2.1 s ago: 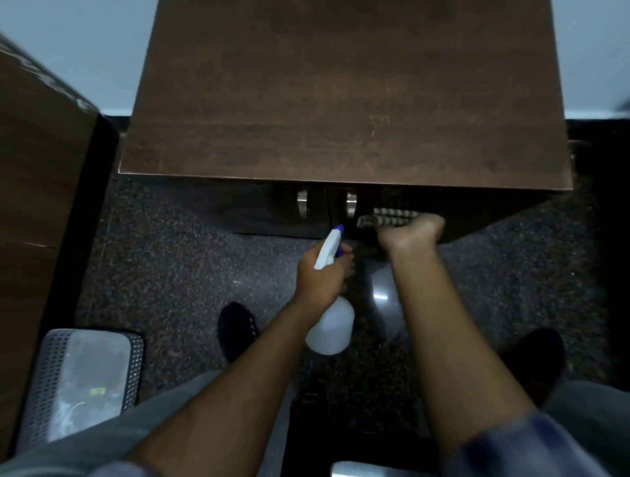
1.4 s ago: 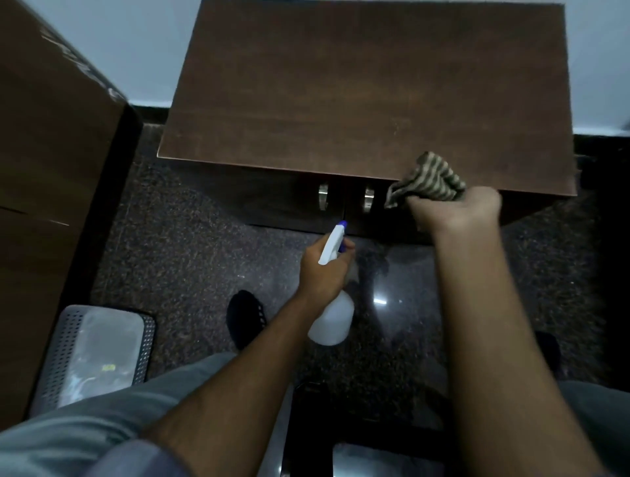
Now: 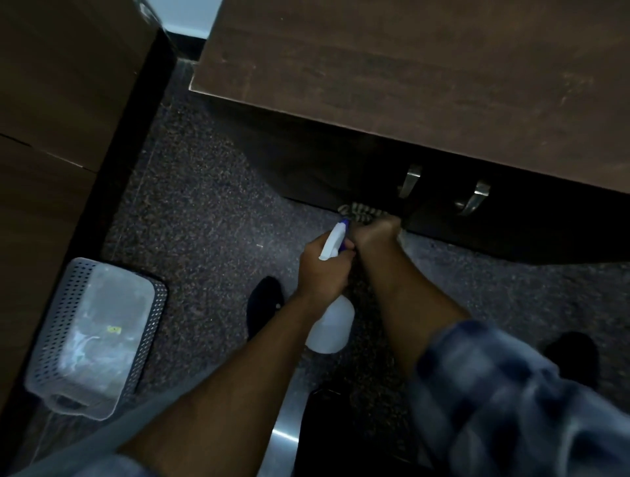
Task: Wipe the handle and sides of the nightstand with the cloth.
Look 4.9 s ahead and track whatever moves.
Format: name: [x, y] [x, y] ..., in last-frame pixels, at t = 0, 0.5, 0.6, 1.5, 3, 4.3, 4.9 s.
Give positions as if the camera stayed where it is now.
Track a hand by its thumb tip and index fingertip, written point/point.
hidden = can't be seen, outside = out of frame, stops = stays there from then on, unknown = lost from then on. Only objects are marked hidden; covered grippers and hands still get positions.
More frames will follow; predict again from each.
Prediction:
white spray bottle with blue nozzle: [332, 311] [306, 296] [301, 294] [271, 290] [263, 264] [277, 279] [289, 283]
striped checkered cloth: [364, 211] [367, 187] [359, 191] [270, 142] [230, 159] [291, 193] [305, 202]
left hand: [347, 255]/[353, 254] [311, 228]/[317, 229] [303, 224]/[308, 227] [257, 225]/[259, 211] [249, 206]/[251, 191] [273, 235]/[276, 226] [288, 235]/[290, 226]
right hand: [386, 213]/[377, 210] [397, 184]/[383, 159] [382, 189]/[367, 163] [312, 176]/[277, 148] [258, 172]/[225, 142] [320, 221]/[295, 205] [326, 214]/[296, 197]

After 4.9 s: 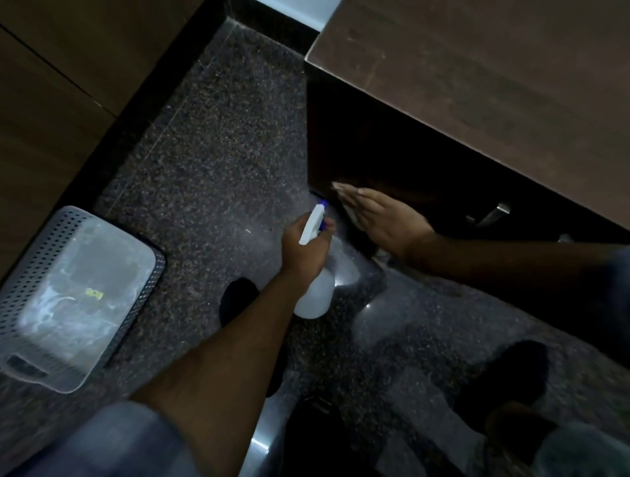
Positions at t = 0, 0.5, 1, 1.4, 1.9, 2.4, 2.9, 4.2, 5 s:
white spray bottle with blue nozzle: [316, 285] [323, 281] [345, 309] [342, 300] [320, 275] [317, 287] [318, 299] [388, 337] [500, 369]
striped checkered cloth: [348, 205] [363, 210] [393, 221] [379, 226] [330, 173] [316, 106] [356, 200] [432, 256] [510, 291]
left hand: [325, 234]/[330, 227] [339, 227]/[342, 214] [363, 260]/[370, 251] [354, 247]/[361, 240] [315, 214]/[320, 208] [315, 219]/[320, 206] [321, 245]/[325, 234] [409, 283]/[433, 278] [548, 317]/[545, 305]
right hand: [367, 222]/[341, 198] [382, 221]/[361, 196] [421, 248]/[398, 223] [410, 257]/[378, 241] [355, 190]/[330, 158] [354, 134]/[317, 80] [354, 221]/[331, 200] [456, 262]/[437, 245] unknown

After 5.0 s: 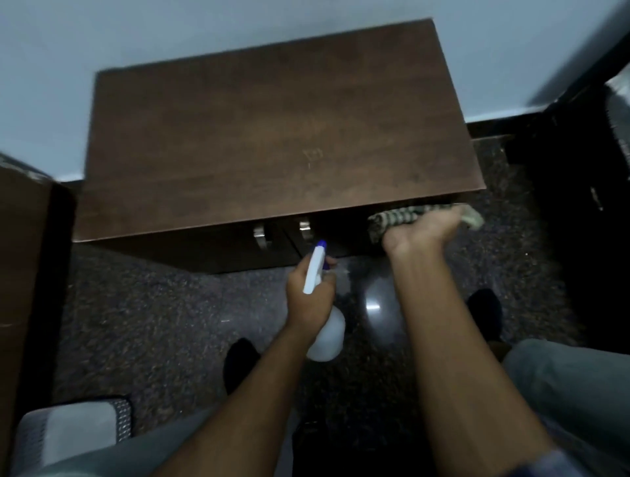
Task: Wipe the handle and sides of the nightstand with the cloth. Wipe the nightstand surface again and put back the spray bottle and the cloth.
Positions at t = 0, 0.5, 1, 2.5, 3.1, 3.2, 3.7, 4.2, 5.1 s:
white spray bottle with blue nozzle: [327, 325] [268, 355] [257, 349] [112, 330] [81, 297] [65, 294] [50, 231] [177, 193] [42, 335]
striped checkered cloth: [314, 269] [337, 269] [288, 234] [363, 86] [204, 147] [155, 166] [98, 96] [383, 33] [103, 172]
left hand: [330, 274]/[333, 265] [271, 297]/[275, 286] [256, 291]/[262, 278] [90, 247]/[99, 229] [88, 215]/[103, 209] [80, 215]/[94, 204] [55, 154]/[73, 151] [186, 109]/[206, 106] [38, 255]/[60, 244]

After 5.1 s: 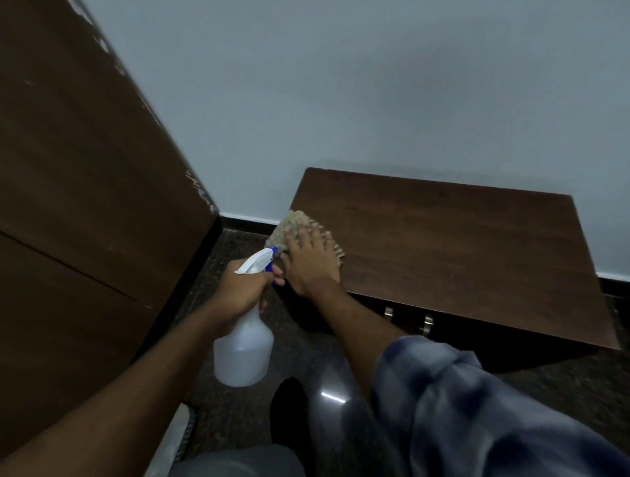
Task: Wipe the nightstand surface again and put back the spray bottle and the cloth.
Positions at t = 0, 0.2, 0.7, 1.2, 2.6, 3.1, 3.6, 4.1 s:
white spray bottle with blue nozzle: [246, 333] [247, 333] [343, 347] [284, 293] hidden outside outside outside
striped checkered cloth: [300, 234] [300, 268] [570, 297] [503, 216] outside outside [103, 455] [136, 416]
left hand: [266, 280]/[276, 276] [267, 281]/[279, 274] [363, 287]/[375, 284] [294, 211]/[314, 200] unknown
right hand: [286, 255]/[291, 233] [304, 291]/[293, 270] [558, 327]/[572, 315] [535, 192]/[502, 197] outside outside [89, 472]/[111, 445] [136, 426]/[132, 414]

